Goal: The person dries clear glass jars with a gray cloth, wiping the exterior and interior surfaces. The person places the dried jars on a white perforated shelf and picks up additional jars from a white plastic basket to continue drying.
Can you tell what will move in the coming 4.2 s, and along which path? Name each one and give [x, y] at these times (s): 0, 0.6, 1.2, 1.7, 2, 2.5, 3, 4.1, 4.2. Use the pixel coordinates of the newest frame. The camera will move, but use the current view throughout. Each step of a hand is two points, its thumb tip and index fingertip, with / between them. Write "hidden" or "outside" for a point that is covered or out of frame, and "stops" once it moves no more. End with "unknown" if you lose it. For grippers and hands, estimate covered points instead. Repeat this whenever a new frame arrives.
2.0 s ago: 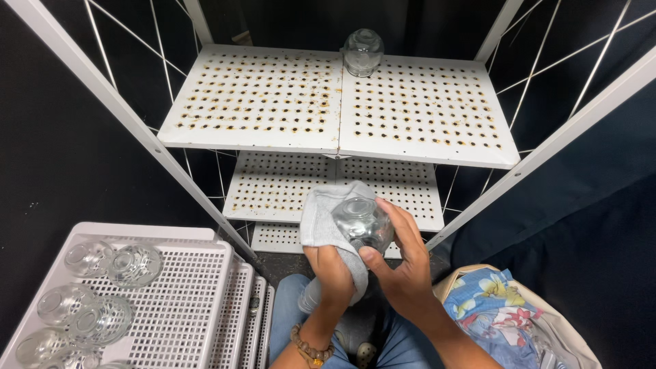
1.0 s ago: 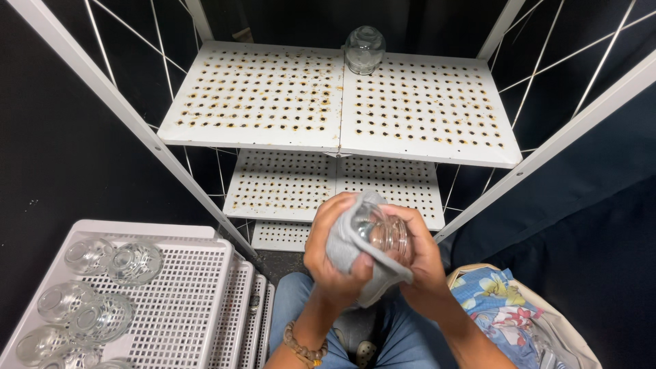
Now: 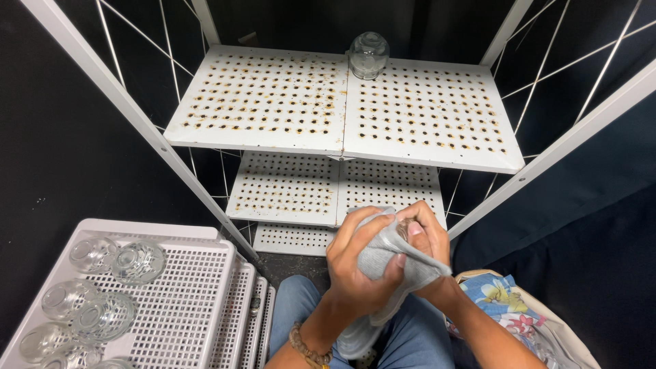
round clear glass jar: [395, 244] [395, 234] [402, 237] [402, 245] [396, 244] [395, 233] [373, 229] [368, 226] [368, 226]
gray cloth with blue stripes: [390, 266] [396, 251] [378, 249] [372, 248] [364, 243] [373, 248] [354, 246] [340, 245] [345, 240]
left hand: [403, 259]/[391, 224] [408, 256]/[385, 212] [376, 214]/[392, 232] [371, 216]/[382, 239] [365, 219]/[375, 238] [384, 226]/[390, 220] [356, 220]/[362, 217] [351, 219]/[360, 214] [359, 223]/[359, 210]
right hand: [414, 227]/[399, 234] [413, 210]/[400, 230] [429, 245]/[421, 228] [437, 250]/[430, 232] [424, 246]/[421, 234] [419, 230]/[416, 224] [380, 240]/[390, 222] [376, 256]/[398, 221] [373, 255]/[395, 220]

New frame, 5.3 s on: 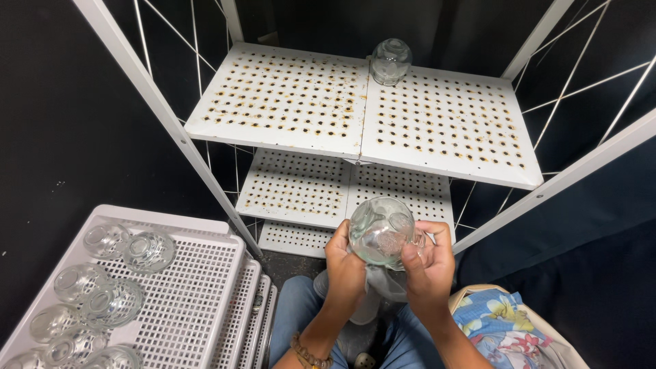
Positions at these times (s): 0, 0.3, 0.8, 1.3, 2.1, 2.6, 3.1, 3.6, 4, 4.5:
round clear glass jar: [382, 233] [378, 249] [385, 257] [391, 264] [391, 243] [386, 250] [397, 249] [394, 246] [375, 259] [422, 327]
gray cloth with blue stripes: [371, 287] [352, 279] [387, 269] [389, 254] [382, 243] [372, 255] [382, 242] [389, 315] [359, 315] [347, 315]
left hand: [384, 242]/[377, 224] [352, 238]/[355, 212] [422, 224]/[432, 211] [377, 249]/[383, 234] [376, 248]/[374, 218] [379, 247]/[379, 224] [387, 263]/[376, 225] [409, 272]/[412, 246] [379, 278]/[379, 258] [363, 361]/[360, 368]
right hand: [408, 253]/[417, 235] [387, 283]/[411, 250] [393, 273]/[390, 253] [388, 272]/[389, 279] [406, 257]/[407, 229] [378, 290]/[395, 234] [389, 280]/[415, 243] [412, 277]/[423, 242] [401, 288]/[388, 235] [418, 368]/[410, 319]

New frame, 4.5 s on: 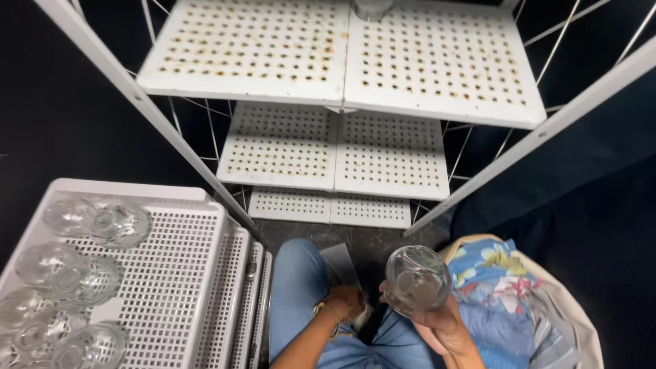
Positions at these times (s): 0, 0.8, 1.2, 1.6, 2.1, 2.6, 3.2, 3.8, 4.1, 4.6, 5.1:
round clear glass jar: [417, 279] [466, 260] [475, 276] [462, 278] [493, 255] [423, 276] outside outside outside outside outside
gray cloth with blue stripes: [341, 272] [355, 267] [349, 270] [346, 266] [381, 254] [355, 252] [398, 112] [407, 119] stops
left hand: [359, 313]/[357, 320] [370, 307]/[362, 304] [355, 321]/[354, 308] [359, 305]/[351, 300] [363, 250]/[367, 240] [331, 219]/[337, 218] outside [408, 14]/outside [407, 12]/outside [411, 8]/outside [414, 8]/outside
right hand: [413, 319]/[404, 271] [439, 272]/[484, 261] [450, 274]/[485, 278] [446, 283]/[470, 283] [461, 263]/[502, 256] [393, 317]/[427, 244] outside [401, 8]/outside [404, 8]/outside [408, 4]/outside [415, 3]/outside

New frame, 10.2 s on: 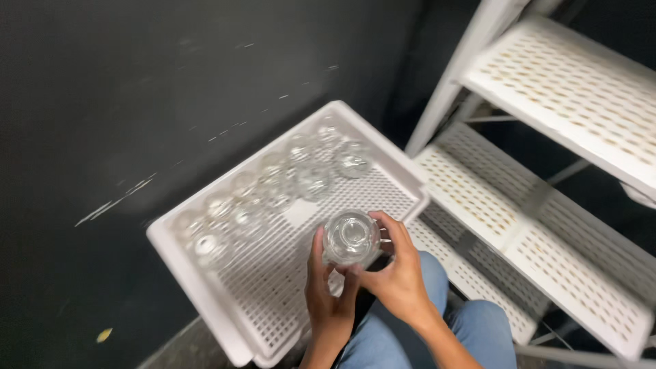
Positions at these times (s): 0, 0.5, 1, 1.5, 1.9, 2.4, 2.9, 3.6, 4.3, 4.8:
gray cloth with blue stripes: hidden outside outside outside outside [618, 365] outside outside outside outside
round clear glass jar: [351, 238] [577, 296] outside outside outside [612, 364] outside outside outside outside
left hand: [355, 272]/[320, 236] [574, 321]/[562, 262] outside outside outside outside/[618, 344] [590, 345]/[594, 331] outside outside outside
right hand: [347, 273]/[370, 223] [540, 326]/[626, 305] outside outside outside outside outside outside outside outside

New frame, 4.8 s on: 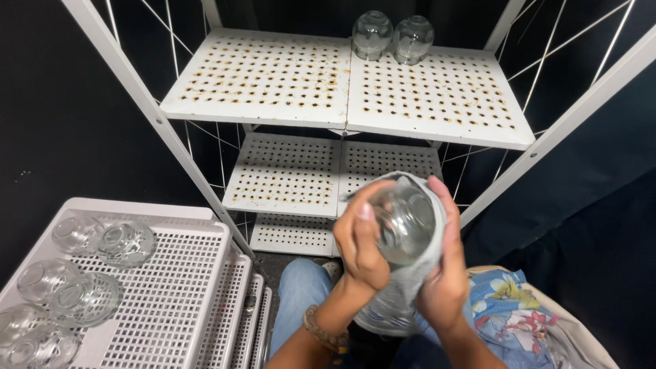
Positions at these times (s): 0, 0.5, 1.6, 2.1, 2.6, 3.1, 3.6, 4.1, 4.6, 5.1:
gray cloth with blue stripes: [410, 277] [420, 288] [405, 298] [386, 270] [356, 304] [348, 271] [383, 240] [374, 229] [441, 227] [442, 244]
round clear glass jar: [403, 221] [409, 240] [374, 272] [357, 234] [384, 243] [378, 248] [392, 243] [388, 249] [441, 247] [413, 248]
left hand: [368, 218]/[396, 195] [404, 293]/[379, 209] [394, 313]/[364, 236] [350, 225]/[360, 207] [325, 250]/[342, 195] [322, 268]/[357, 237] [406, 282]/[353, 237] [390, 303]/[402, 259] [431, 245]/[436, 217] [386, 227]/[406, 236]
right hand: [452, 232]/[434, 189] [470, 240]/[419, 217] [432, 280]/[399, 254] [396, 290]/[392, 245] [430, 250]/[391, 248] [397, 281]/[367, 274] [420, 270]/[393, 277] [409, 288]/[383, 270] [460, 267]/[439, 275] [419, 262]/[410, 256]

